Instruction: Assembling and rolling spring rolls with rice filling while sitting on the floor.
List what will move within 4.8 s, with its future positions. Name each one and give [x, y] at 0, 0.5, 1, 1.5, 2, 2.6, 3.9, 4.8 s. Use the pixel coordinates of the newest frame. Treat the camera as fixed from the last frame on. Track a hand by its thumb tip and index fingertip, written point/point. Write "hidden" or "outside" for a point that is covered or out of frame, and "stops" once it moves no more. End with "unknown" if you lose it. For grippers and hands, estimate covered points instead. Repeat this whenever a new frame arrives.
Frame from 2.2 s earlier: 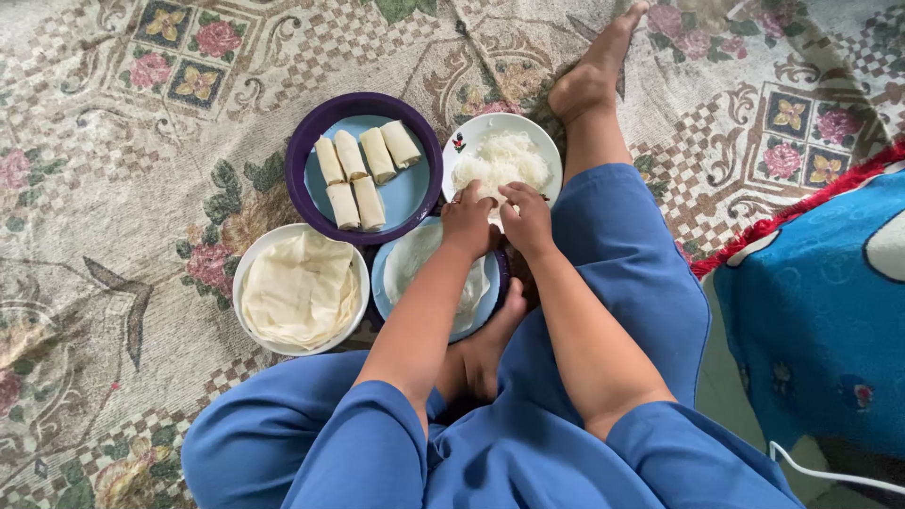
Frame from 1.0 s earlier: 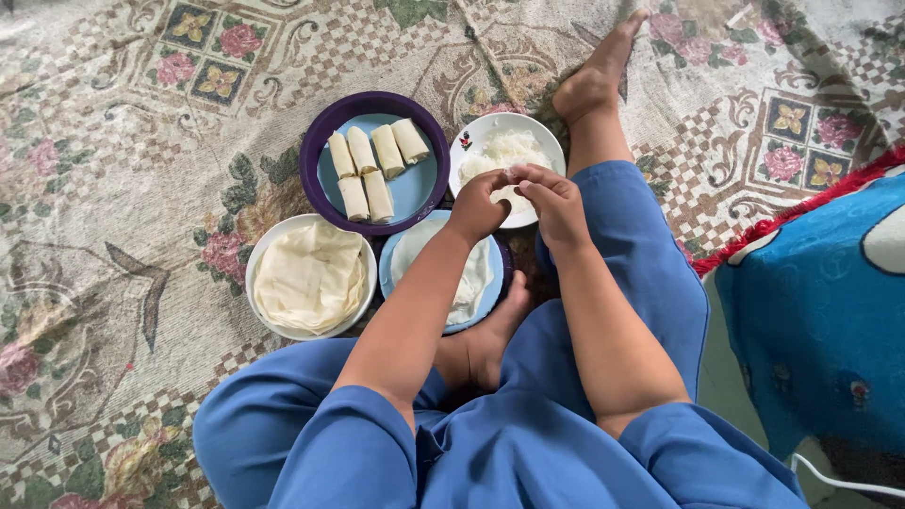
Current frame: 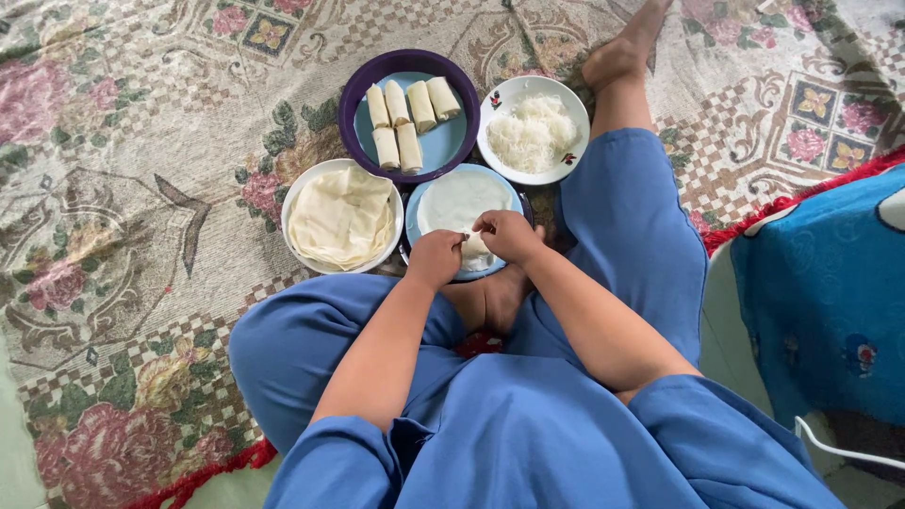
clump of white rice filling: [474, 246] [474, 244] [477, 243] [473, 246] [476, 249] [473, 247] [483, 243] [491, 238]
left hand: [458, 242]/[464, 245] [458, 246]/[458, 234] [466, 252]/[465, 230] [456, 256]/[461, 243] [459, 243]/[461, 243] [454, 256]/[462, 242] [475, 222]/[474, 220] [513, 169]/[516, 162]
right hand: [484, 234]/[477, 230] [486, 229]/[475, 226] [491, 232]/[482, 233] [491, 241]/[476, 236] [486, 238]/[483, 238] [484, 242]/[474, 236] [489, 221]/[489, 216] [525, 158]/[527, 149]

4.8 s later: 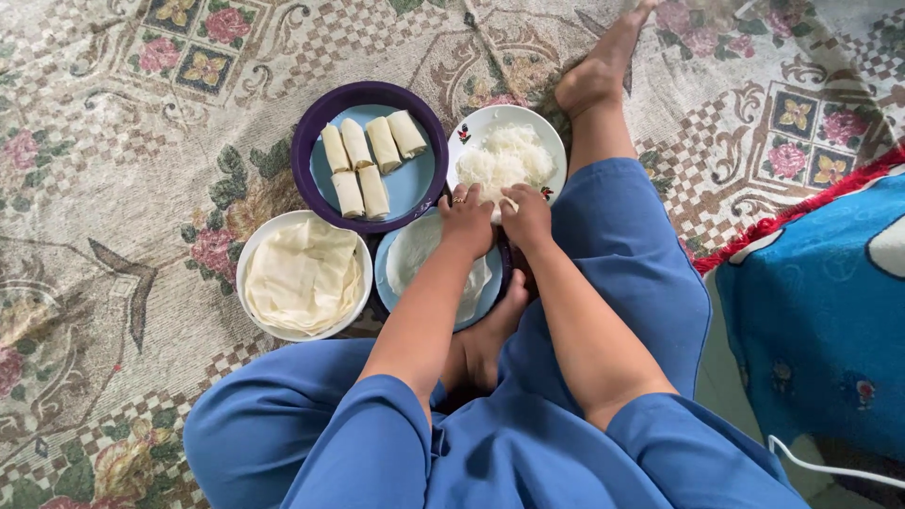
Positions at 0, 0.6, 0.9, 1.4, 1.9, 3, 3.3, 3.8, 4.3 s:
clump of white rice filling: [478, 279] [478, 279] [478, 279] [478, 279] [450, 291] stops
left hand: [488, 219]/[491, 208] [508, 194]/[515, 170] [497, 209]/[511, 180] [447, 297]/[447, 286] [433, 315]/[434, 301] [423, 304]/[426, 283] [432, 316]/[430, 304] [417, 310]/[424, 299] [410, 314]/[417, 292]
right hand: [500, 201]/[502, 189] [529, 177]/[524, 174] [545, 174]/[536, 180] [451, 302]/[454, 291] [458, 298]/[452, 291] [454, 296]/[451, 289] [450, 301]/[457, 296] [463, 287]/[455, 280] [463, 289]/[458, 287]

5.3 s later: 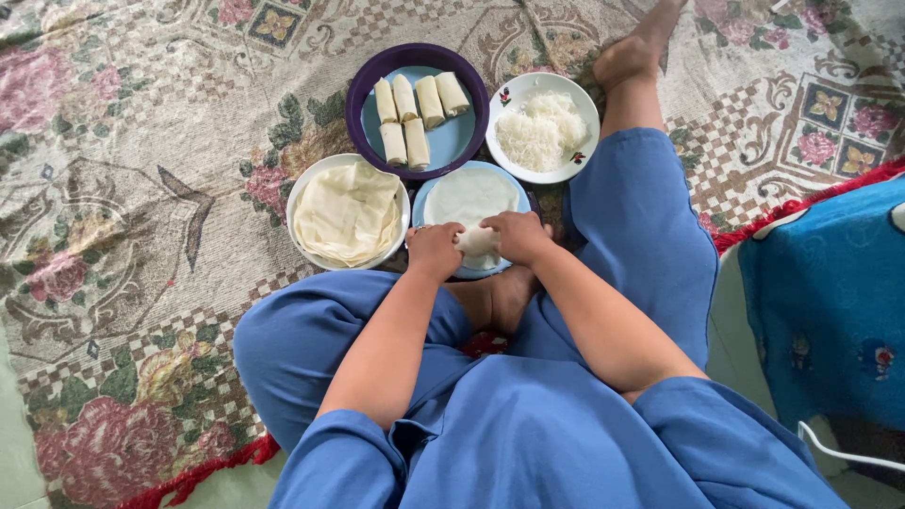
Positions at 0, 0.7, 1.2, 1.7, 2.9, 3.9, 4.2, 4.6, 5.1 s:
clump of white rice filling: [477, 240] [476, 234] [478, 243] [478, 246] [478, 246] [497, 233] stops
left hand: [456, 249]/[463, 235] [466, 252]/[462, 221] [463, 247]/[464, 234] [460, 235]/[465, 229] [453, 236]/[463, 233] [510, 180]/[509, 171] [521, 161]/[515, 161] [531, 163]/[529, 154] [533, 141]/[533, 136]
right hand: [498, 241]/[483, 230] [490, 241]/[485, 224] [498, 243]/[486, 232] [491, 230]/[489, 229] [493, 228]/[488, 231] [526, 168]/[530, 157] [521, 165]/[529, 157] [542, 132]/[537, 138] [542, 136]/[538, 130]

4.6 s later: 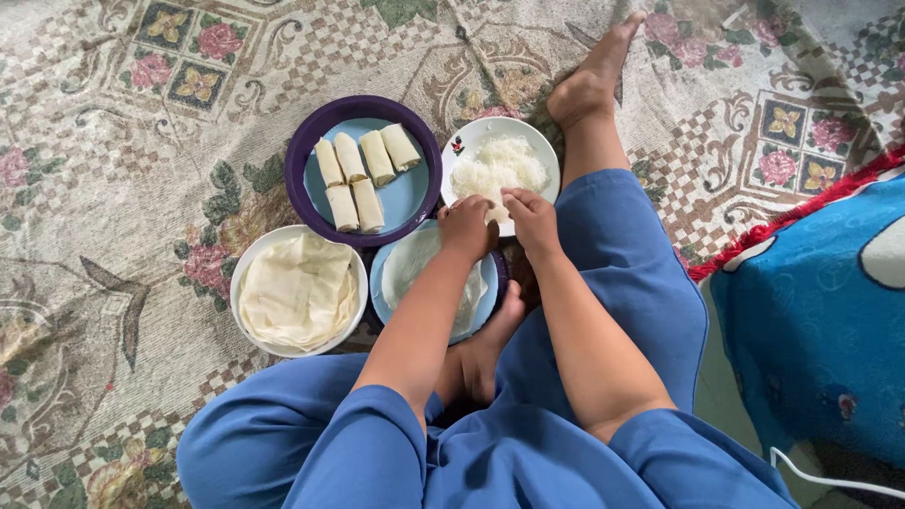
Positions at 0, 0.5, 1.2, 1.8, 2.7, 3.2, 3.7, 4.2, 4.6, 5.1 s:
thin white spring roll wrapper: [413, 266] [413, 266] [413, 266] [413, 266] [413, 266] [413, 266] [413, 266] [432, 292] [429, 287] [423, 293]
clump of white rice filling: [474, 288] [474, 288] [443, 309] [444, 311] [445, 311] [444, 316] [447, 318] [442, 315] [442, 315] hidden
left hand: [497, 221]/[494, 209] [495, 216]/[494, 207] [426, 327]/[424, 313] [423, 326]/[424, 321] [411, 319]/[412, 312] [417, 326]/[426, 322] [430, 328]/[424, 331] [410, 334]/[397, 339] [417, 319]/[406, 313] [415, 326]/[397, 307]
right hand: [505, 195]/[500, 200] [504, 213]/[499, 204] [456, 306]/[448, 300] [454, 309]/[454, 304] [466, 303]/[463, 299] [460, 307]/[460, 302] [464, 309]/[462, 301] [469, 306]/[488, 294] [470, 311]/[472, 285] [457, 320]/[446, 291]

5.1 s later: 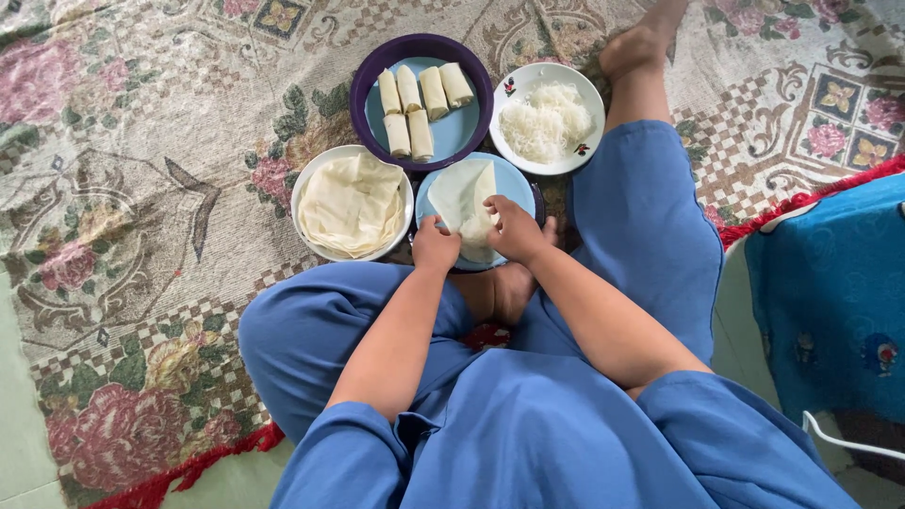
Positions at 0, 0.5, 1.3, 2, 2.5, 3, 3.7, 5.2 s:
left hand: [454, 237]/[438, 220] [466, 235]/[462, 217] [443, 251]/[446, 241] [465, 236]/[465, 217] [467, 234]/[474, 223] [464, 239]/[475, 222] [469, 235]/[477, 224] [474, 231]/[477, 225]
right hand: [495, 232]/[487, 205] [493, 229]/[483, 216] [483, 230]/[474, 213] [485, 230]/[480, 210] [486, 228]/[490, 219] [484, 224]/[484, 223] [487, 228]/[481, 222] [490, 274]/[485, 238]

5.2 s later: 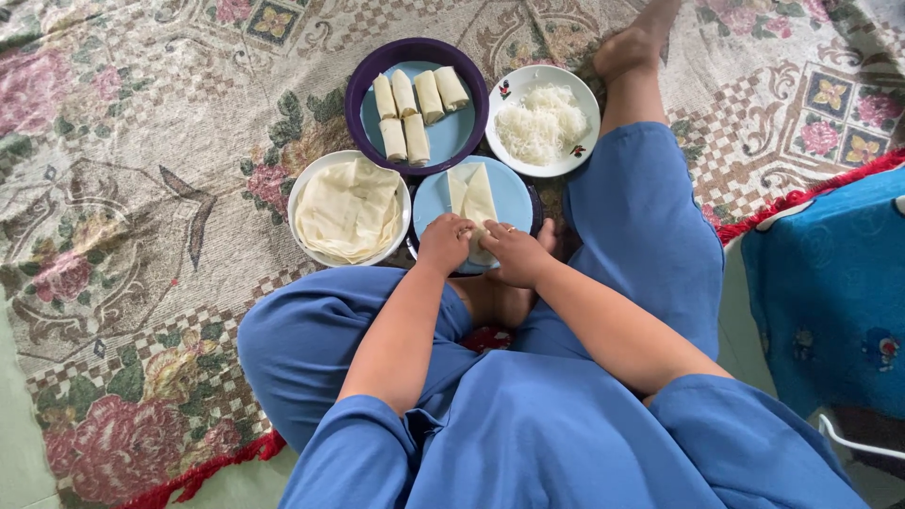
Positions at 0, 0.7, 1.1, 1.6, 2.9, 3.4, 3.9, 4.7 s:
left hand: [470, 232]/[473, 226] [470, 231]/[474, 226] [462, 233]/[461, 231] [462, 257]/[470, 222] [470, 243]/[474, 228] [467, 228]/[466, 224] [468, 223]/[459, 216] [466, 238]/[464, 219]
right hand: [487, 275]/[481, 239] [486, 246]/[477, 233] [480, 243]/[471, 232] [483, 243]/[475, 232] [480, 228]/[481, 222] [490, 230]/[484, 218] [489, 216]/[494, 206] [487, 232]/[480, 204]

